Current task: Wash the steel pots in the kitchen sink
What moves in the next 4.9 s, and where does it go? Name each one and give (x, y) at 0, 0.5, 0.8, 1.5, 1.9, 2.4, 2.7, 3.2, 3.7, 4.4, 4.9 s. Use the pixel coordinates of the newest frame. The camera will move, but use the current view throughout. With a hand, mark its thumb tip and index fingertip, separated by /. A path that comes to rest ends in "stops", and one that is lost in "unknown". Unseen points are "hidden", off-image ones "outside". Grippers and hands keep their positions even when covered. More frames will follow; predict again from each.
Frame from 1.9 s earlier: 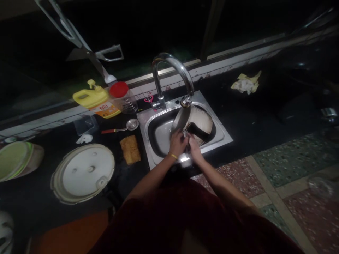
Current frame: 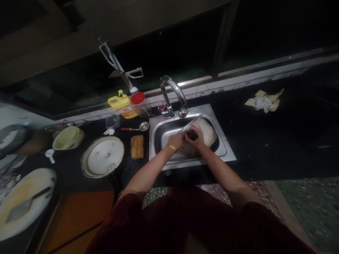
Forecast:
steel pressure cooker pot with black handles: (198, 137) (195, 136) (195, 137) (197, 137) (194, 138) (194, 137) (194, 136) (188, 138) stops
left hand: (185, 137)/(188, 131) (190, 135)/(195, 127) (188, 136)/(192, 129) (190, 131)/(193, 130) (189, 132)/(191, 129) (188, 133)/(191, 129) (190, 131)/(192, 128) (177, 141)/(181, 136) (182, 135)/(185, 132) (176, 141)/(180, 137) (179, 136)/(181, 136)
right hand: (186, 135)/(188, 129) (195, 134)/(192, 126) (192, 117)/(192, 121) (195, 119)/(197, 123) (193, 119)/(195, 121) (194, 118)/(195, 121) (193, 116)/(194, 121) (186, 119)/(189, 123) (190, 122)/(191, 122) (190, 121)/(191, 121) (191, 121)/(193, 122)

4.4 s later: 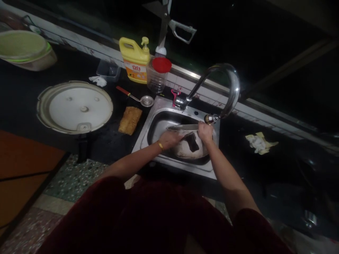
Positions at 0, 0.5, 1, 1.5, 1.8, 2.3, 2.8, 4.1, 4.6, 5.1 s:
steel pressure cooker pot with black handles: (189, 143) (189, 143) (188, 143) (187, 143) (184, 143) stops
steel wool scrubber: hidden (186, 132) hidden hidden hidden (183, 132) hidden (177, 132) (183, 132) hidden
left hand: (178, 139)/(183, 136) (185, 136)/(185, 135) (182, 136)/(188, 134) (179, 136)/(187, 132) (177, 136)/(186, 132) (175, 137)/(186, 133) (173, 137)/(182, 132) (172, 137)/(182, 135) (181, 138)/(187, 134) (175, 137)/(185, 134)

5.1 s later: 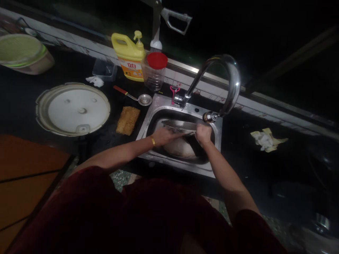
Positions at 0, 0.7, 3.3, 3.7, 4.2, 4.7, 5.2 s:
steel pressure cooker pot with black handles: (181, 142) (180, 141) (173, 136) (181, 137) (184, 142) stops
steel wool scrubber: hidden hidden (190, 128) (186, 122) (190, 134) (189, 131) (190, 131)
left hand: (173, 137)/(183, 133) (169, 133)/(178, 129) (173, 114)/(171, 119) (182, 115)/(177, 123) (187, 121)/(180, 126) stops

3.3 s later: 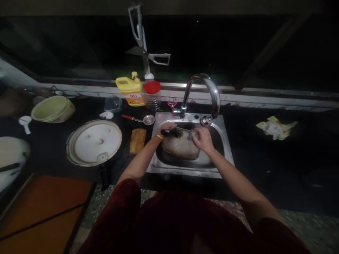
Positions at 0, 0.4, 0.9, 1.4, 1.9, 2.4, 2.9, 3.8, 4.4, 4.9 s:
steel pressure cooker pot with black handles: (181, 145) (189, 143) (193, 148) (192, 147) (192, 147) (192, 147) (192, 147) (195, 147) stops
steel wool scrubber: (194, 134) (189, 130) (195, 139) (194, 137) (195, 136) (196, 136) (194, 136) (203, 137) (207, 138) (210, 139)
left hand: (176, 125)/(175, 130) (184, 124)/(181, 132) (190, 128)/(186, 134) (189, 128)/(185, 134) (189, 128)/(184, 134) (189, 128)/(185, 134) (190, 129)/(187, 133) (196, 129)/(191, 134) stops
right hand: (193, 135)/(192, 131) (190, 132)/(188, 128) (198, 140)/(196, 138) (197, 142)/(193, 138) (197, 140)/(191, 137) (198, 141)/(192, 138) (197, 139)/(192, 137) (202, 138)/(200, 140) (204, 138)/(201, 139) (205, 139)/(200, 138)

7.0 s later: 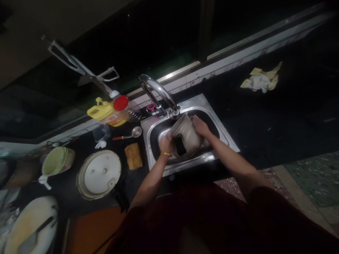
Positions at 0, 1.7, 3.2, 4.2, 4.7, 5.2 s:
steel pressure cooker pot with black handles: (185, 137) (176, 133) (182, 138) (181, 136) (180, 134) (180, 134)
steel wool scrubber: hidden (189, 133) (197, 124) hidden hidden (193, 135)
left hand: (171, 136)/(172, 137) (176, 119)/(174, 123) (171, 128)/(169, 133) stops
right hand: (192, 126)/(188, 119) (188, 136)/(188, 128) (199, 123)/(195, 119) unknown

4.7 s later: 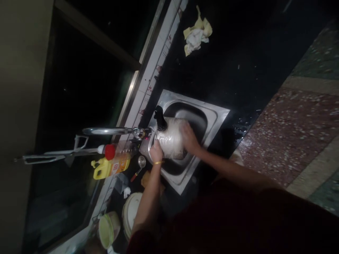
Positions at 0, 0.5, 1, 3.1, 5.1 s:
steel pressure cooker pot with black handles: (171, 138) (170, 138) (172, 138) (175, 139) (167, 149)
steel wool scrubber: hidden (180, 130) (182, 144) hidden hidden
left hand: (156, 141)/(160, 145) (156, 141)/(161, 146) (157, 141)/(161, 146) (158, 138)/(162, 143) (154, 166)/(157, 164)
right hand: (180, 135)/(175, 130) (179, 134)/(174, 130) (181, 140)/(179, 136) unknown

